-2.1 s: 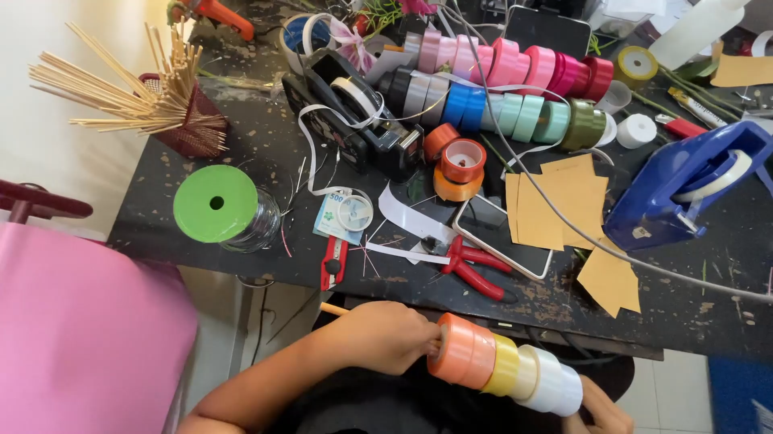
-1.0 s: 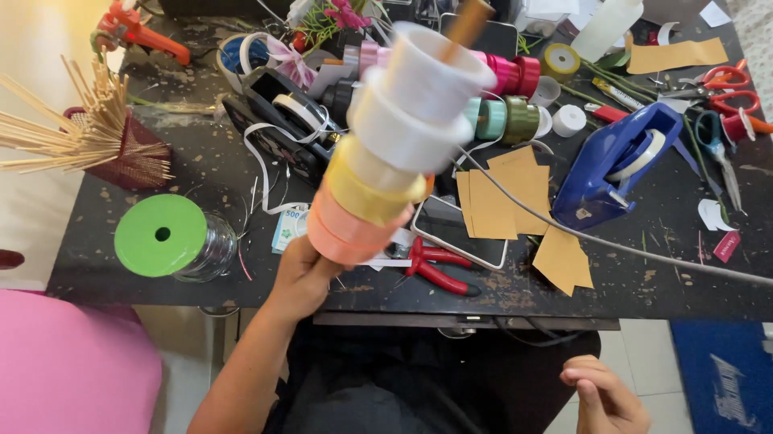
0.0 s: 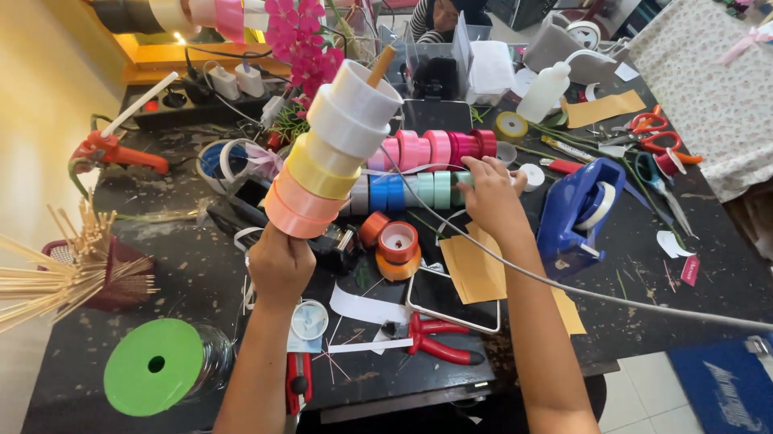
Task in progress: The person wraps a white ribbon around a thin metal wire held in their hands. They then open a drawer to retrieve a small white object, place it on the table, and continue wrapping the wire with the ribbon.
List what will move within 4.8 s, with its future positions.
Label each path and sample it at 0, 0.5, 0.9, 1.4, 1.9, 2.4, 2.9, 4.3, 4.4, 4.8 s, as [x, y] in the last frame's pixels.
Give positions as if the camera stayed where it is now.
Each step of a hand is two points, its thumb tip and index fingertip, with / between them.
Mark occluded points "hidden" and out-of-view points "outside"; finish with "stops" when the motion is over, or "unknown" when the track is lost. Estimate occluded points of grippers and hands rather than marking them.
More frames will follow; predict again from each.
wooden stick stacked with peach, yellow and white ribbon rolls: [324, 166] [320, 162] [326, 163] [269, 148] [231, 145] [248, 146] [252, 146] [198, 205] [149, 204] [105, 198]
left hand: [283, 228]/[294, 227] [280, 221]/[287, 217] [282, 223]/[291, 221] [253, 219]/[268, 213] [235, 216]/[254, 218] [243, 216]/[258, 215] [245, 217]/[258, 211] [231, 244]/[247, 247] [209, 246]/[238, 262] [182, 248]/[193, 259]
right hand: [462, 184]/[462, 162] [456, 190]/[453, 175] [437, 254]/[435, 211] [417, 216]/[410, 227] [329, 195]/[324, 168] [349, 188]/[344, 181] [314, 179]/[303, 156] [351, 251]/[350, 224] [346, 253]/[349, 227] [294, 235]/[291, 213]

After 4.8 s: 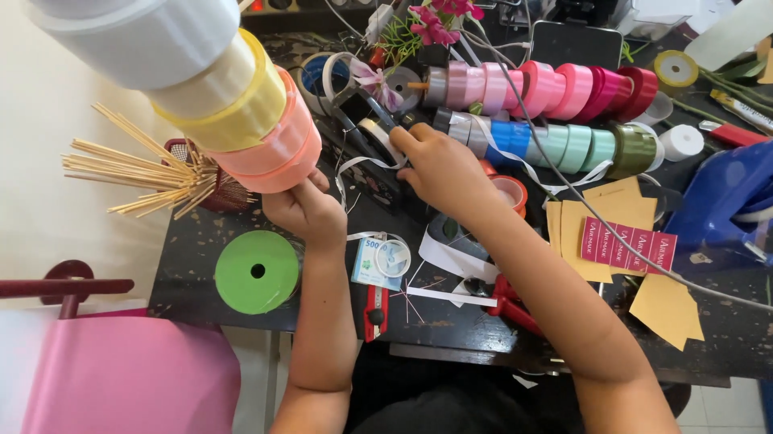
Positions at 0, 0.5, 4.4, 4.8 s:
wooden stick stacked with peach, yellow and white ribbon rolls: [227, 102] [154, 171] [289, 140] [289, 140]
small spool of thin white ribbon: [393, 258] [393, 258] hidden [515, 355]
left hand: [292, 167]/[301, 180] [262, 205]/[278, 217] [501, 414]/[488, 399] [496, 374]/[500, 362]
right hand: [397, 171]/[397, 146] [391, 138]/[397, 134] unknown

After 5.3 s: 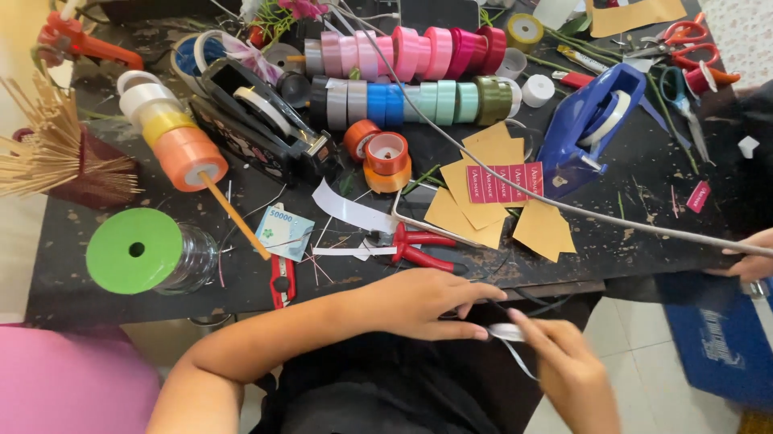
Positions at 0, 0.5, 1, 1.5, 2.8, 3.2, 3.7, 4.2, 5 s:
small spool of thin white ribbon: [506, 332] [455, 270] [434, 235] [425, 235] [428, 218] [426, 218] [427, 218] [421, 214] [415, 203]
left hand: [478, 339]/[501, 303] [446, 266]/[449, 259] [427, 235]/[433, 228] [424, 228]/[433, 216] [414, 210]/[433, 208] [427, 211]/[439, 209] [425, 213]/[438, 209] [422, 206]/[432, 203] [414, 192]/[425, 190]
right hand: [554, 348]/[525, 320] [466, 280]/[472, 265] [444, 239]/[449, 223] [444, 228]/[437, 220] [439, 224]/[443, 220] [435, 219]/[444, 223] [438, 216]/[446, 217] [421, 227]/[425, 226] [438, 252]/[459, 242]

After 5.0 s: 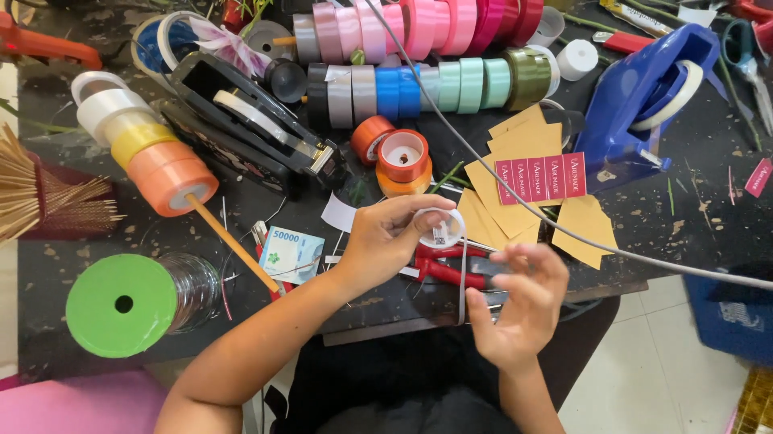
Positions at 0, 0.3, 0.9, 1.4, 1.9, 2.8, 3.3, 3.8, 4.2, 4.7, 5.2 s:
small spool of thin white ribbon: [440, 227] [450, 239] [461, 253] [456, 262] [473, 258] [469, 261] [467, 276] [474, 267] [468, 261] [458, 261] [462, 248]
left hand: [438, 214]/[450, 208] [450, 227]/[461, 215] [460, 246]/[469, 230] [450, 266]/[461, 254] [454, 269]/[449, 266] [460, 267]/[457, 250] [455, 263]/[443, 277] [458, 264]/[456, 260] [451, 247]/[447, 262] [447, 246]/[449, 252] [446, 245]/[448, 247]
right hand: [472, 289]/[497, 280] [461, 264]/[538, 251] [472, 264]/[528, 242] [469, 277]/[501, 256] [480, 270]/[534, 254] [482, 262]/[522, 242] [473, 277]/[505, 245] [473, 282]/[517, 253] [468, 274]/[511, 246] [466, 269]/[509, 239] [473, 264]/[527, 238]

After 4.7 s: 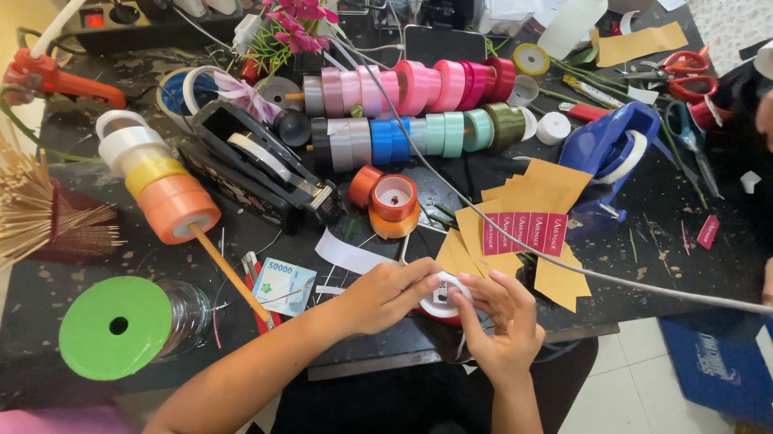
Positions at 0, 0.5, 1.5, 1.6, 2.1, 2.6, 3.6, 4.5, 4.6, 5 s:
small spool of thin white ribbon: [444, 295] [448, 283] [447, 281] [464, 298] [453, 313] [458, 302] [458, 310] [450, 278] [460, 296] [461, 309]
left hand: [435, 281]/[436, 287] [434, 280]/[435, 282] [438, 288]/[440, 267] [440, 296]/[444, 279] [438, 309]/[435, 305] [442, 299]/[437, 311] [443, 294]/[451, 302] [438, 277]/[436, 295] [446, 289]/[447, 280] [446, 295]/[441, 302]
right hand: [452, 303]/[490, 276] [458, 299]/[506, 276] [462, 293]/[507, 286] [465, 293]/[502, 282] [449, 307]/[477, 280] [469, 313]/[518, 306] [468, 306]/[510, 292] [459, 295]/[510, 275] [466, 293]/[510, 268] [455, 300]/[495, 263]

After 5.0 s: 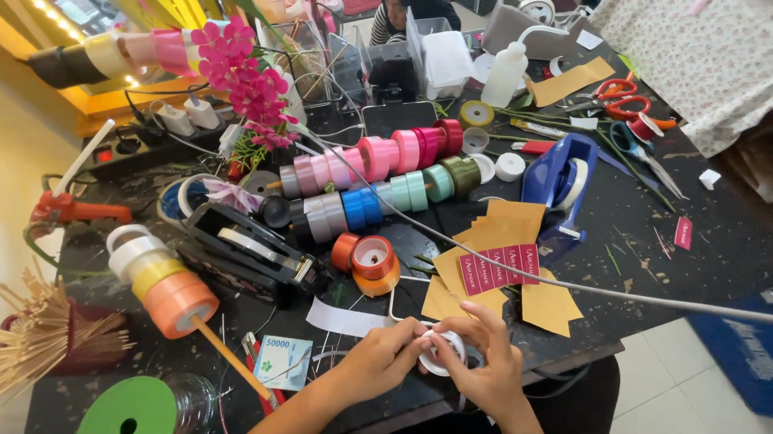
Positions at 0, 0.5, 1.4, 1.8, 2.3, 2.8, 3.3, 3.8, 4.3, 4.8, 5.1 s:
small spool of thin white ribbon: [442, 352] [434, 321] [439, 350] [414, 318] [429, 325] [441, 343] [442, 338] [448, 363] [423, 318] [426, 349] [418, 334]
left hand: [427, 340]/[425, 348] [418, 327]/[425, 321] [426, 349]/[436, 346] [408, 324]/[415, 329] [419, 336]/[423, 298] [425, 336]/[433, 325] [417, 331]/[421, 323] [427, 358]/[435, 349] [412, 318]/[416, 319] [421, 335]/[424, 328] [410, 322]/[415, 313]
right hand: [435, 344]/[462, 302] [446, 332]/[482, 309] [437, 344]/[471, 313] [432, 352]/[471, 314] [446, 337]/[483, 319] [447, 345]/[469, 325] [451, 345]/[477, 319] [439, 352]/[458, 319] [436, 328]/[464, 311] [430, 340]/[447, 318] [429, 343]/[449, 318]

